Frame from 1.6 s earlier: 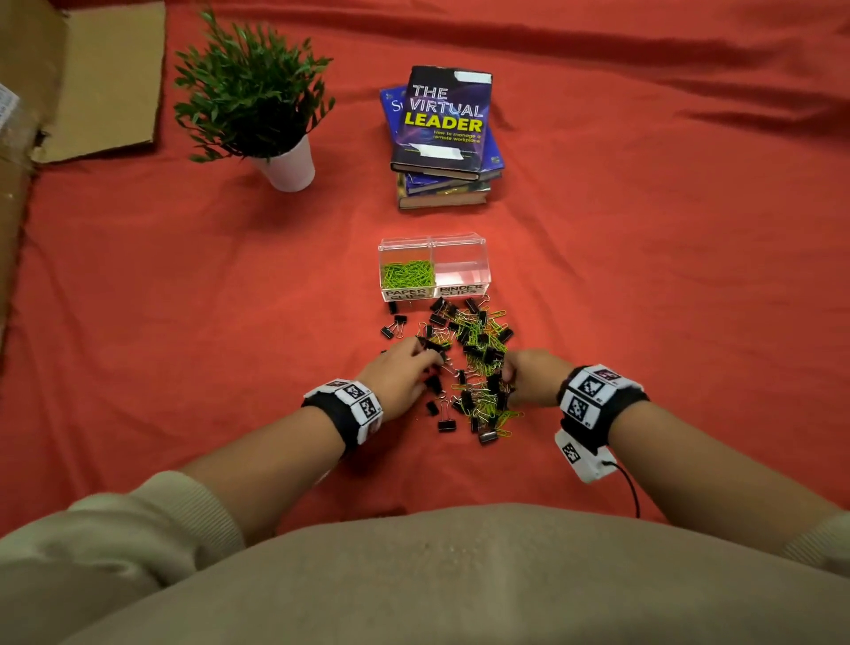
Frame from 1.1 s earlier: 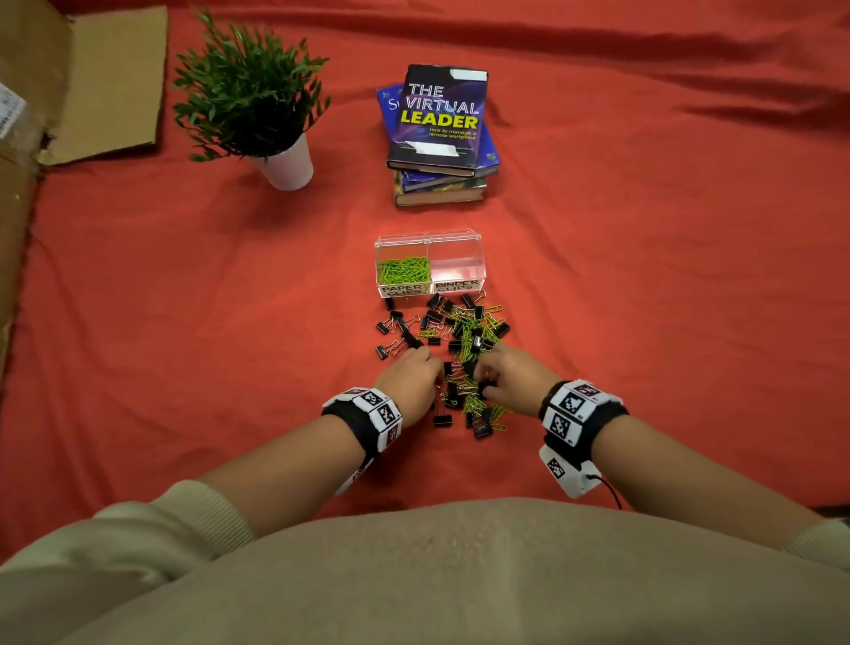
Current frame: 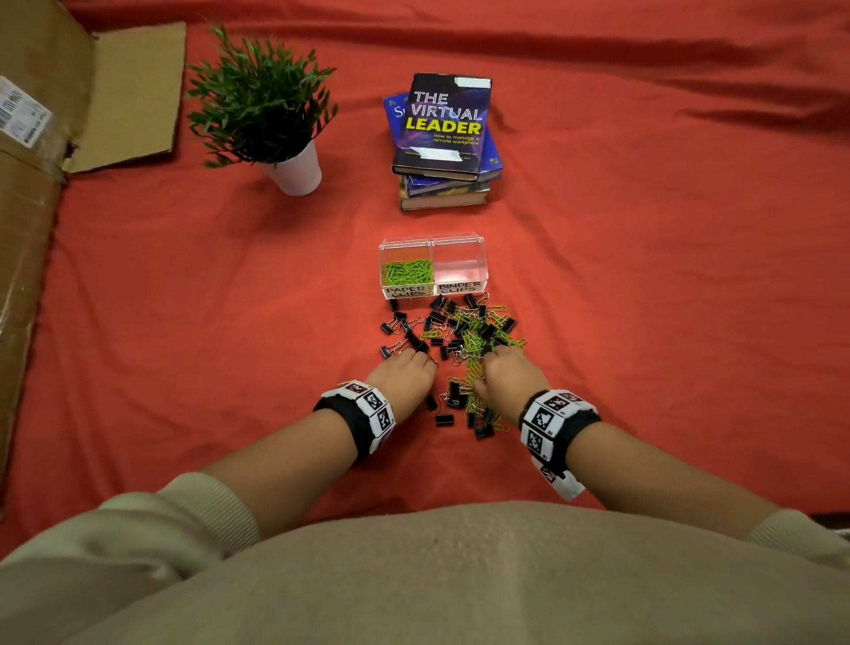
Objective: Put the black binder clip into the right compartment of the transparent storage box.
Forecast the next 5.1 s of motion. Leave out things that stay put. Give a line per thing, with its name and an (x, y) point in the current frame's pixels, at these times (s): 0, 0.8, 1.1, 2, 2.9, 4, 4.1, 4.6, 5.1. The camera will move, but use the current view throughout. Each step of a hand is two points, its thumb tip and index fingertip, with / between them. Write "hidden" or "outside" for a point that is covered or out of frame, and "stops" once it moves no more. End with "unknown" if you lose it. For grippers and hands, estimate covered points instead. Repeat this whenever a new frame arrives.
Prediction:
bunch of green paper clips: (473, 359) (492, 374) (511, 367) hidden (529, 376) hidden hidden (514, 372) (529, 389)
left hand: (419, 375)/(429, 362) (458, 377)/(453, 371) (442, 380)/(441, 375) (430, 381)/(428, 363) (441, 368)/(440, 372) (450, 383)/(443, 377) (449, 380)/(443, 380) (455, 366)/(471, 382) (489, 422)/(477, 400)
right hand: (474, 379)/(489, 370) (491, 374)/(489, 372) (516, 368)/(503, 365) (466, 398)/(474, 386) (513, 358)/(509, 369) (501, 417)/(492, 406) (499, 413)/(494, 406) (498, 380)/(500, 382) (524, 379)/(516, 378)

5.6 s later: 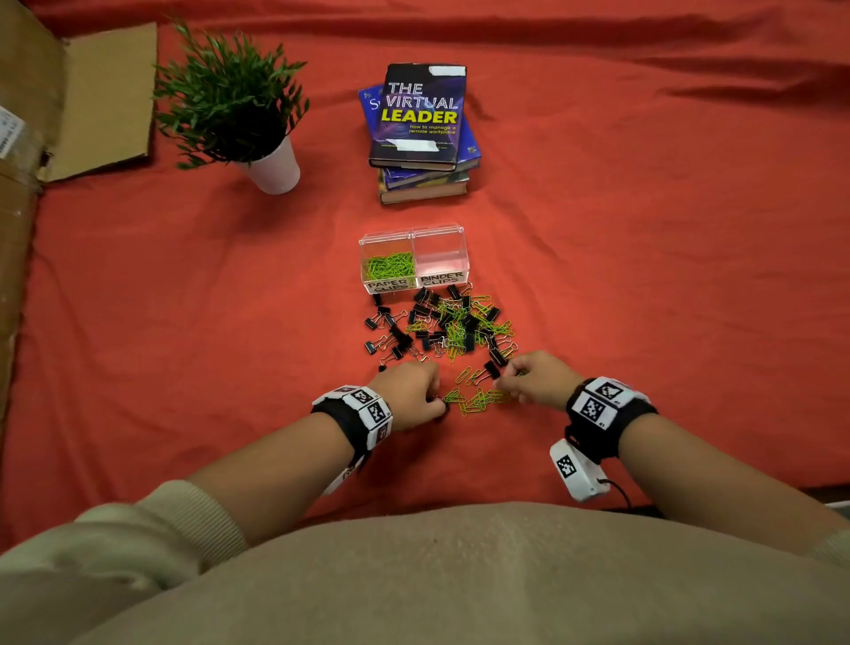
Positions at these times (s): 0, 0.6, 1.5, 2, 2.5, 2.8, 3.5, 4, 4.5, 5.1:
bunch of green paper clips: hidden hidden (418, 259) (392, 262) hidden hidden hidden hidden hidden hidden
bunch of green paper clips: hidden hidden (484, 398) (484, 398) (484, 398) (484, 398) (478, 402) (515, 387) hidden hidden
left hand: (442, 400)/(434, 387) (457, 391)/(446, 376) (409, 341)/(421, 346) (366, 261)/(377, 266) (416, 284)/(420, 274) (445, 395)/(449, 382) (450, 369)/(455, 367) (466, 374)/(458, 360) (440, 383)/(446, 363) (439, 352)/(452, 358)
right hand: (495, 383)/(506, 388) (473, 411)/(482, 382) (415, 261)/(416, 268) (411, 252)/(398, 249) (481, 377)/(471, 379) (497, 381)/(494, 377) (494, 405)/(491, 399) (502, 376)/(494, 378) (475, 395)/(475, 394) (507, 414)/(508, 408)

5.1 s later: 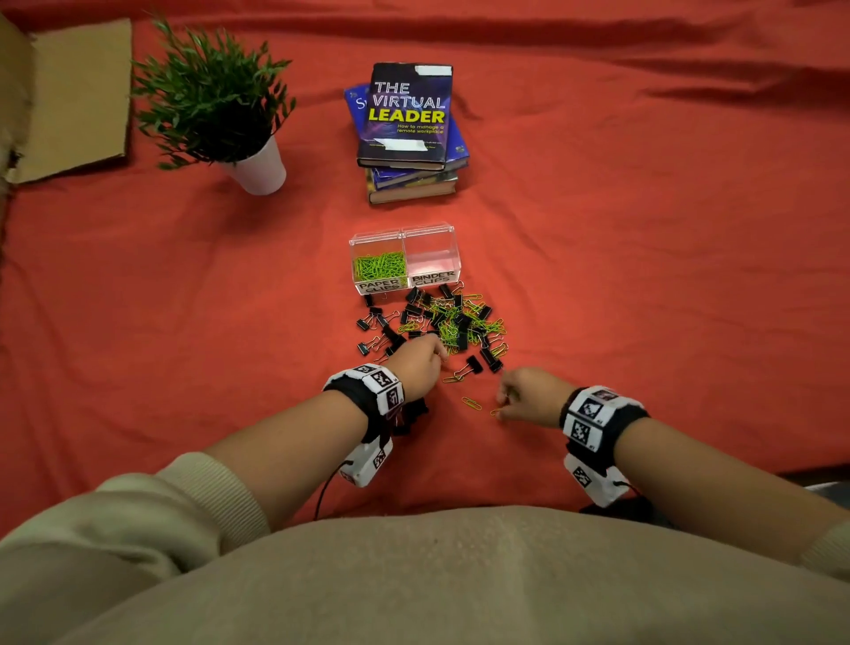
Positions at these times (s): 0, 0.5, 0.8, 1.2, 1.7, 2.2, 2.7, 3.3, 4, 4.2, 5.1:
bunch of green paper clips: hidden (503, 388) (508, 378) (515, 365) (524, 348) hidden hidden hidden (486, 311) (470, 277) (385, 262)
left hand: (433, 352)/(446, 357) (450, 379)/(446, 368) (446, 378)/(438, 370) (432, 343)/(434, 346) (438, 325)/(450, 335) (454, 360)/(455, 350) (459, 339)/(440, 331) (435, 341)/(435, 337) (372, 260)/(371, 249) (382, 264)/(380, 252) (394, 348)/(393, 338)
right hand: (502, 411)/(502, 406) (498, 391)/(487, 391) (473, 398)/(479, 398) (470, 406)/(481, 415) (513, 338)/(505, 346) (497, 376)/(498, 379) (497, 354)/(500, 357) (493, 331)/(493, 321) (469, 322)/(476, 325) (447, 290)/(454, 294) (407, 259)/(395, 260)

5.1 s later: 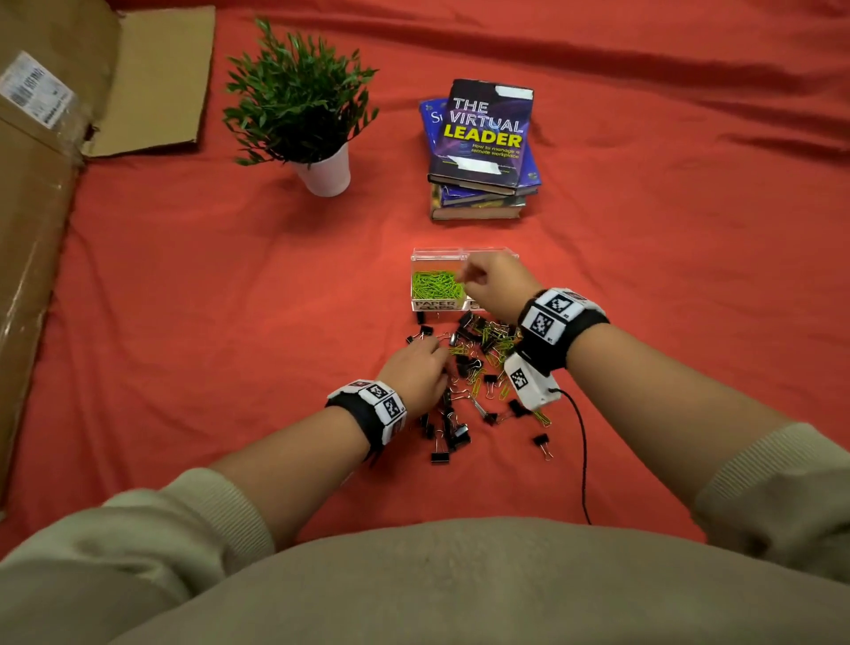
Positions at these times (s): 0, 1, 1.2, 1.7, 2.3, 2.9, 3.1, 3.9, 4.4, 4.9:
left hand: (444, 372)/(443, 361) (453, 372)/(444, 365) (452, 349)/(452, 346) (445, 348)/(455, 338) (448, 358)/(448, 340) (448, 361)/(441, 348) (441, 359)/(438, 344) (460, 345)/(468, 340) (520, 382)/(516, 384) (544, 403)/(545, 384)
right hand: (472, 285)/(459, 284) (485, 390)/(477, 380) (485, 388)/(484, 388) (525, 355)/(516, 361) (490, 390)/(492, 384) (488, 390)/(492, 375) (484, 385)/(488, 377) (564, 353)/(544, 352) (543, 417)/(552, 417) (540, 401)/(549, 410)

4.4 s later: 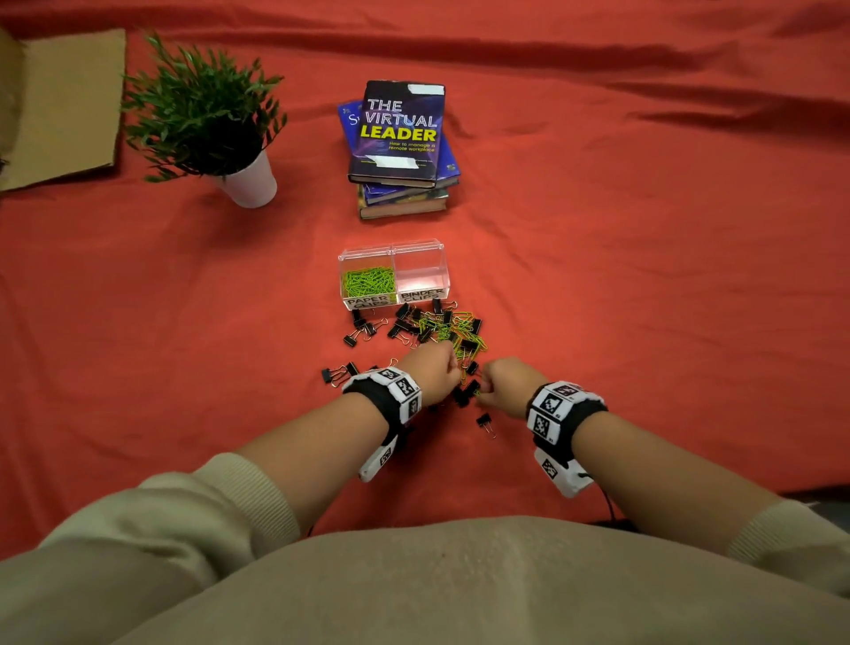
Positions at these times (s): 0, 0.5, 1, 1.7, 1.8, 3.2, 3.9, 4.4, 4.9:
black binder clip: (471, 390) (469, 374) (454, 403) stops
left hand: (455, 366)/(452, 369) (477, 383)/(479, 365) (437, 362)/(428, 352) (444, 371)/(440, 371) (442, 363)/(439, 364) (418, 349)/(406, 346) (423, 347)/(419, 334) (414, 351)/(408, 349) (382, 343)/(380, 351)
right hand: (482, 398)/(492, 396) (475, 382)/(484, 389) (474, 403)/(480, 396) (499, 359)/(497, 362) (510, 342)/(494, 337) (487, 371)/(491, 369) (472, 341)/(487, 349) (461, 347)/(461, 343) (389, 264)/(393, 275)

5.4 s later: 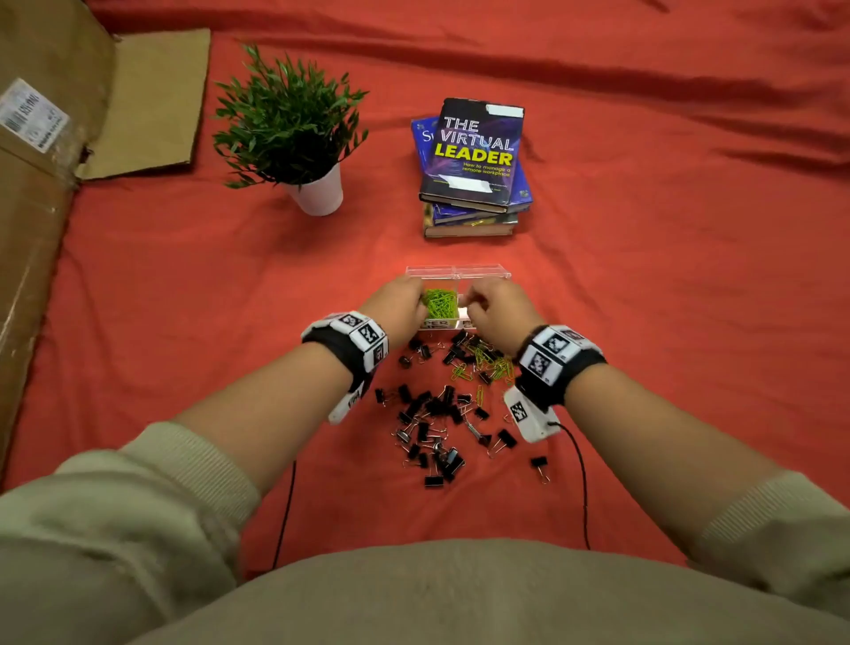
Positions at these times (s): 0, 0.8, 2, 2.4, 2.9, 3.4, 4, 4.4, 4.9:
left hand: (420, 302)/(420, 301) (439, 370)/(459, 346) (443, 349)/(451, 344) (455, 373)/(452, 363) (456, 364)/(454, 366) (461, 351)/(479, 365) (480, 387)/(477, 376) (454, 374)/(452, 366) (479, 396)/(470, 388)
right hand: (475, 304)/(464, 308) (528, 357)/(517, 351) (520, 369)/(529, 384) (548, 361)/(537, 365) (532, 361)/(518, 365) (544, 371)/(546, 364) (539, 380)/(547, 376) (548, 372)/(552, 381) (539, 404)/(537, 401)

